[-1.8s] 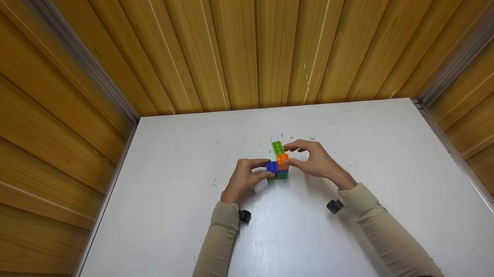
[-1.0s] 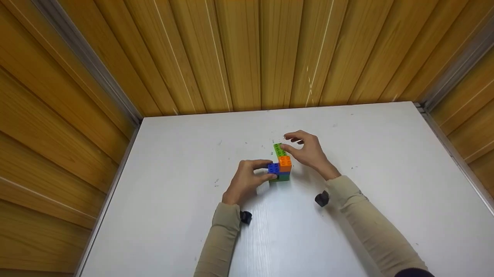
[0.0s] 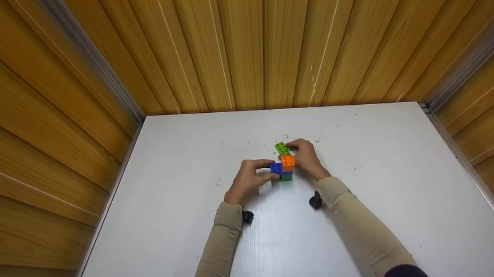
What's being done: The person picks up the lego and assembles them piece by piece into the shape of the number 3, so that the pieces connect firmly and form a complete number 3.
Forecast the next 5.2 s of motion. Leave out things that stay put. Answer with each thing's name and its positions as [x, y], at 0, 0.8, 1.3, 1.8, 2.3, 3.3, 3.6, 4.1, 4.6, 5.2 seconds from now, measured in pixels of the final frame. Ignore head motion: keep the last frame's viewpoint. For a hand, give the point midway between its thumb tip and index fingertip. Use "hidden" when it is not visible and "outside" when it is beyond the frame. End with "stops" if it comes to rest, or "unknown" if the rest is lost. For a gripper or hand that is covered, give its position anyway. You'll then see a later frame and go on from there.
lime green flat lego brick: [283, 149] [285, 150] [289, 146] [289, 144] [291, 141] [288, 148] [287, 151] [284, 155] [282, 159] [283, 160]
right hand: [287, 153] [292, 154] [293, 149] [294, 146] [295, 144] [292, 150] [291, 154] [288, 159] [287, 162] [287, 163]

